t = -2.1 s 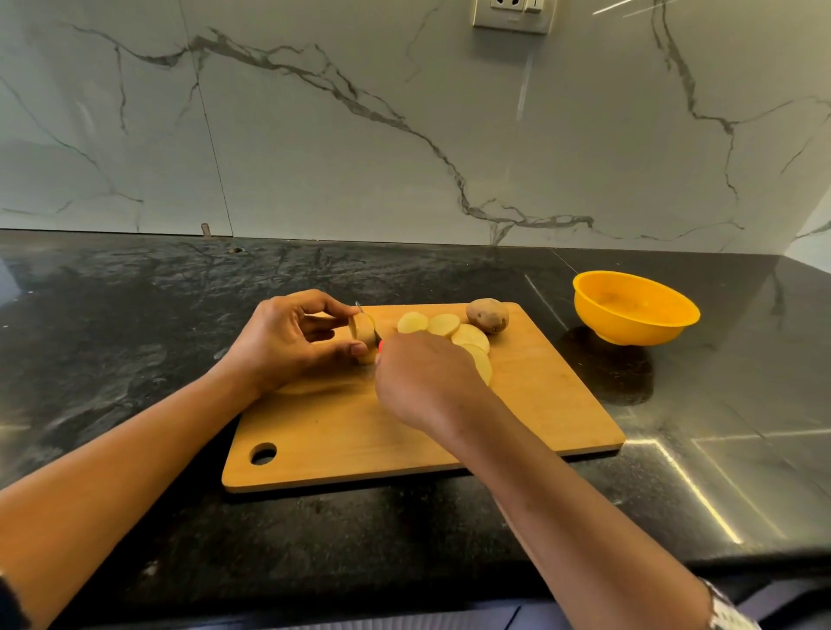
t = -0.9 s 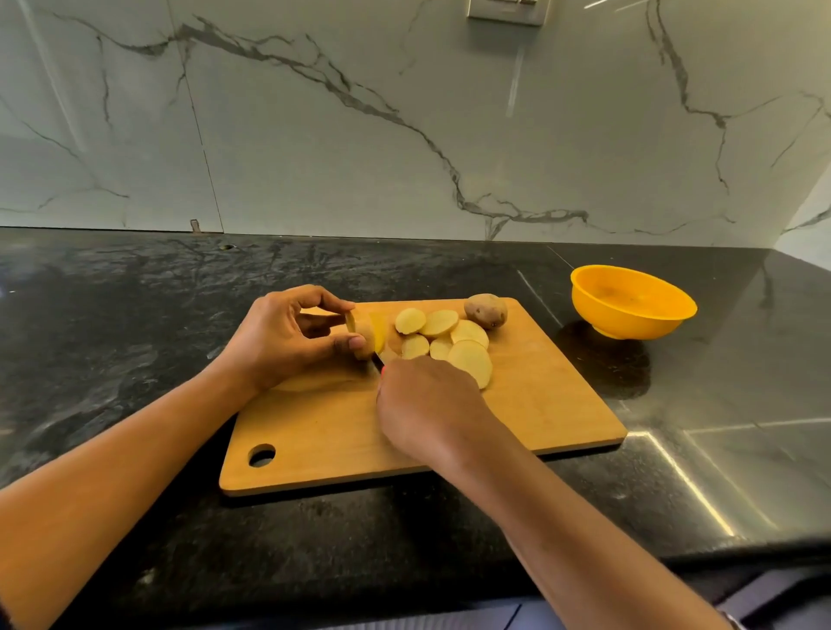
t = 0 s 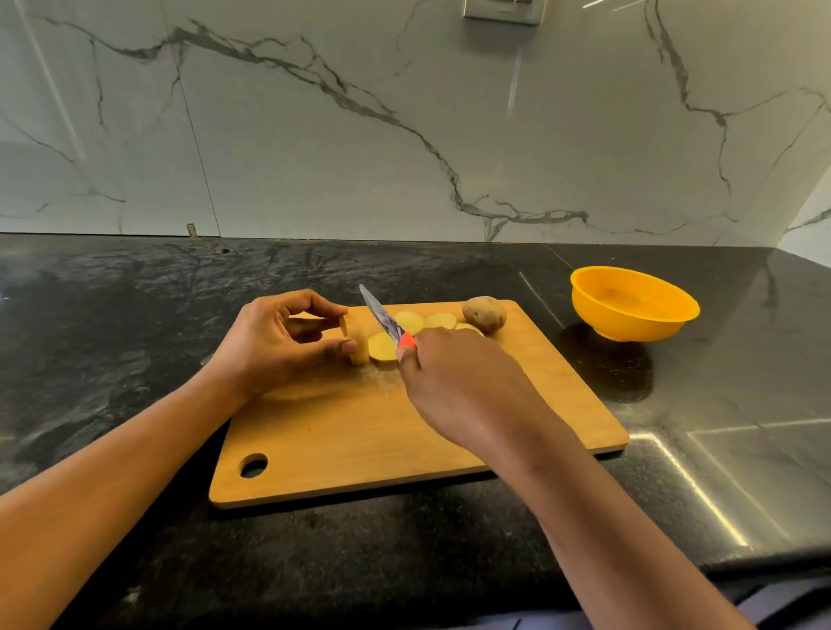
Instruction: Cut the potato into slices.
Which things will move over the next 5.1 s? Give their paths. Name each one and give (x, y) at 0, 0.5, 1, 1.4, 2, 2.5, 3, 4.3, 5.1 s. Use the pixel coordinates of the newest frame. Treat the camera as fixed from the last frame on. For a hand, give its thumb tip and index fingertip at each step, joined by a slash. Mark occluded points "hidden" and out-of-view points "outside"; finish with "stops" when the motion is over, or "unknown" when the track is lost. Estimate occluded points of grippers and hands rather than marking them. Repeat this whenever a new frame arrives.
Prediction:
red-handled knife: (391, 325) (373, 328) (368, 323) (364, 334) (351, 325) (361, 344) (355, 343) (395, 324) (397, 323)
left hand: (352, 346)/(348, 311) (353, 346)/(351, 310) (354, 343)/(355, 310) (353, 347)/(352, 312) (348, 346)/(348, 311) (351, 349)/(347, 311) (351, 347)/(348, 311) (347, 351)/(346, 310) (350, 367)/(353, 311)
right hand: (405, 346)/(408, 367) (381, 358)/(387, 362) (382, 355)/(380, 358) (370, 395)/(373, 376) (352, 379)/(352, 358) (362, 400)/(364, 378) (355, 384)/(357, 370) (398, 341)/(407, 350) (400, 339)/(408, 339)

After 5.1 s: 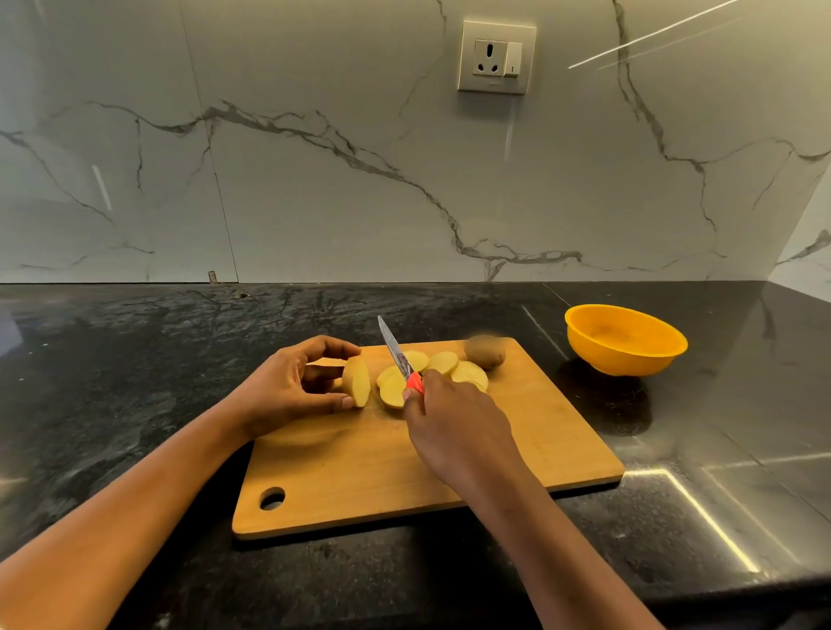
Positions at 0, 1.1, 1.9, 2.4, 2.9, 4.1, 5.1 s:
red-handled knife: (403, 362) (483, 318) (568, 299) (561, 296) (544, 311) (644, 317) (564, 324)
partly cut potato piece: (356, 382) (349, 382) (396, 377) (396, 377) (396, 377) hidden hidden
small brown potato: (484, 351) (484, 351) (484, 351) (476, 325) (344, 373) stops
pile of potato slices: (436, 372) (436, 372) (436, 372) (436, 372) (436, 372) (531, 383) (557, 394)
left hand: (360, 404)/(362, 352) (371, 407)/(354, 341) (410, 358)/(414, 309) (490, 343)/(491, 308) (373, 399)/(374, 350) (546, 375)/(507, 343) (445, 301)/(457, 321)
right hand: (405, 377)/(413, 377) (477, 337)/(473, 355) (561, 316)/(551, 329) (557, 314)/(546, 328) (543, 328)/(535, 336) (646, 338)/(625, 347) (561, 331)/(545, 348)

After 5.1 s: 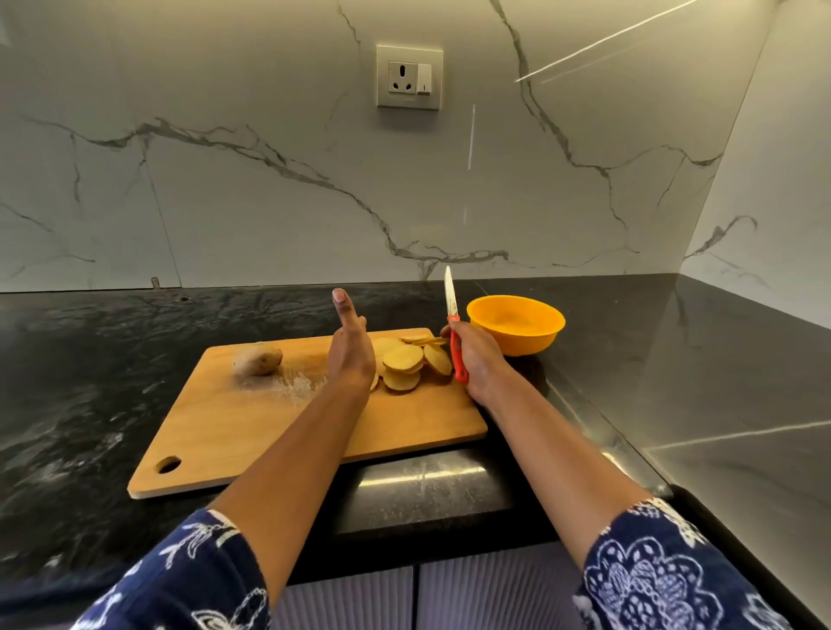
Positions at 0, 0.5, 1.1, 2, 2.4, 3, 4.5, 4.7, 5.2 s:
red-handled knife: (452, 310) (434, 305) (352, 291) (367, 294) (345, 344) (330, 372) (355, 367) (332, 364) (324, 366)
small brown potato: (258, 361) (258, 361) (258, 361) (272, 353) (292, 370) stops
pile of potato slices: (408, 361) (404, 359) (381, 350) stops
left hand: (339, 292)/(366, 312) (336, 289)/(367, 304) (254, 355)/(242, 336) (291, 354)/(272, 328) (291, 385)/(302, 347) (295, 381)/(300, 346) (289, 380)/(294, 347) stops
right hand: (451, 317)/(436, 332) (434, 310)/(418, 326) (356, 310)/(348, 331) (368, 314)/(361, 330) (347, 356)/(352, 350) (330, 381)/(336, 355) (358, 379)/(362, 380) (331, 374)/(336, 367) (327, 375)/(326, 375)

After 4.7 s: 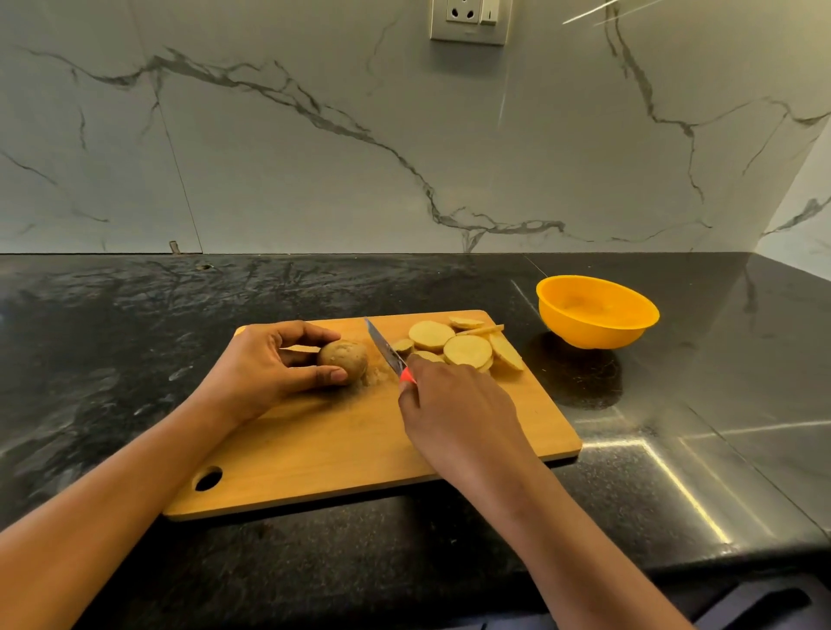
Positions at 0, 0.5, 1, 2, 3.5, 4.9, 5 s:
red-handled knife: (393, 359) (383, 360) (376, 353) (376, 397) (363, 349) (415, 351) (430, 337)
right hand: (395, 372)/(396, 361) (389, 373)/(384, 369) (383, 367)/(379, 368) (386, 436)/(385, 424) (378, 365)/(378, 382) (425, 369)/(426, 381) (438, 353)/(440, 374)

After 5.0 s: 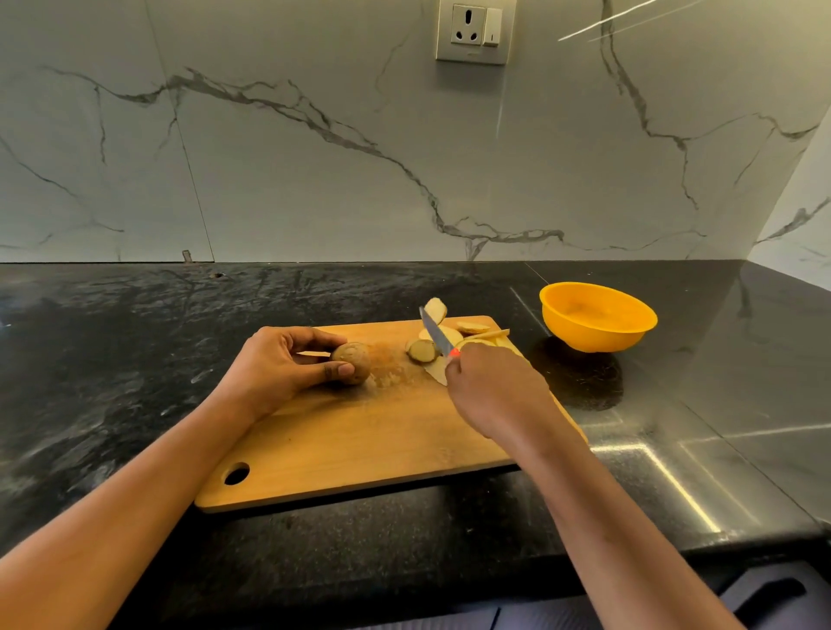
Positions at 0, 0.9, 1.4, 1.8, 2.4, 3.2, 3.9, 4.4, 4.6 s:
red-handled knife: (441, 340) (408, 366) (391, 378) (426, 360) (392, 359) (375, 349) (375, 376) (389, 398) (426, 356)
small brown potato: (351, 362) (336, 357) (303, 351) (353, 362) (357, 364) (357, 365) (356, 365) stops
left hand: (352, 371)/(350, 342) (341, 363)/(335, 335) (311, 358)/(304, 330) (363, 380)/(354, 344) (359, 376)/(355, 349) (360, 374)/(354, 347) (360, 374)/(354, 347) (355, 365)/(349, 347) (355, 368)/(349, 347)
right hand: (450, 355)/(451, 376) (414, 379)/(416, 396) (402, 387)/(411, 403) (432, 366)/(440, 385) (396, 368)/(405, 381) (384, 362)/(388, 372) (369, 389)/(376, 391) (399, 412)/(404, 415) (429, 364)/(438, 382)

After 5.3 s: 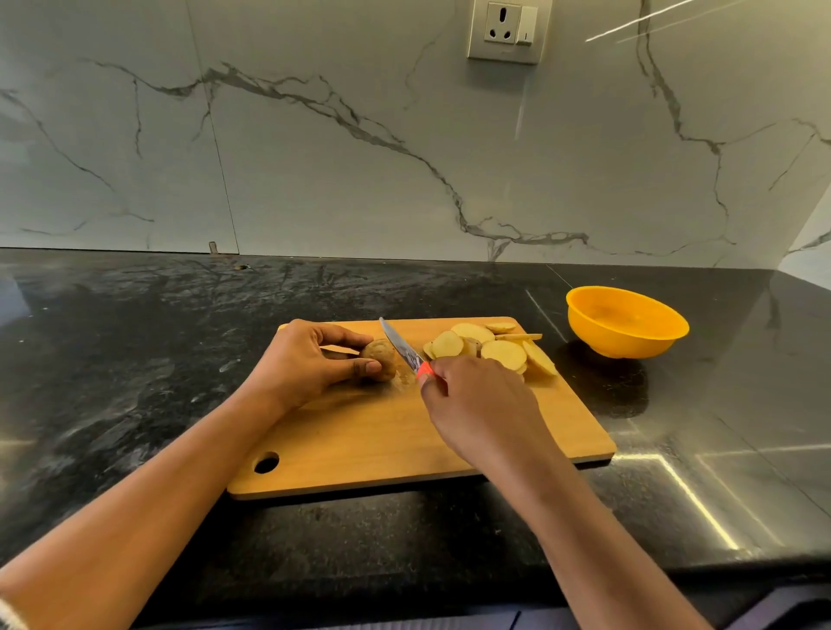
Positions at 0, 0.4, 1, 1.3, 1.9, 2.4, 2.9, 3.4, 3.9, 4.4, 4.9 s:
red-handled knife: (410, 355) (406, 355) (389, 345) (393, 374) (409, 391) (448, 340) (397, 352) (386, 344) (382, 364) (400, 400) (417, 374)
left hand: (383, 371)/(378, 344) (385, 372)/(378, 345) (383, 366)/(376, 346) (386, 370)/(375, 349) (375, 354)/(369, 341) (377, 362)/(367, 343) (381, 364)/(372, 338) (381, 365)/(374, 341) (376, 362)/(371, 344) stops
right hand: (417, 362)/(418, 371) (412, 361)/(417, 373) (392, 357)/(398, 364) (390, 380)/(396, 383) (416, 401)/(421, 410) (454, 348)/(456, 364) (409, 359)/(411, 372) (394, 358)/(402, 366) (389, 401)/(389, 396) (410, 428)/(411, 432) (421, 386)/(425, 395)

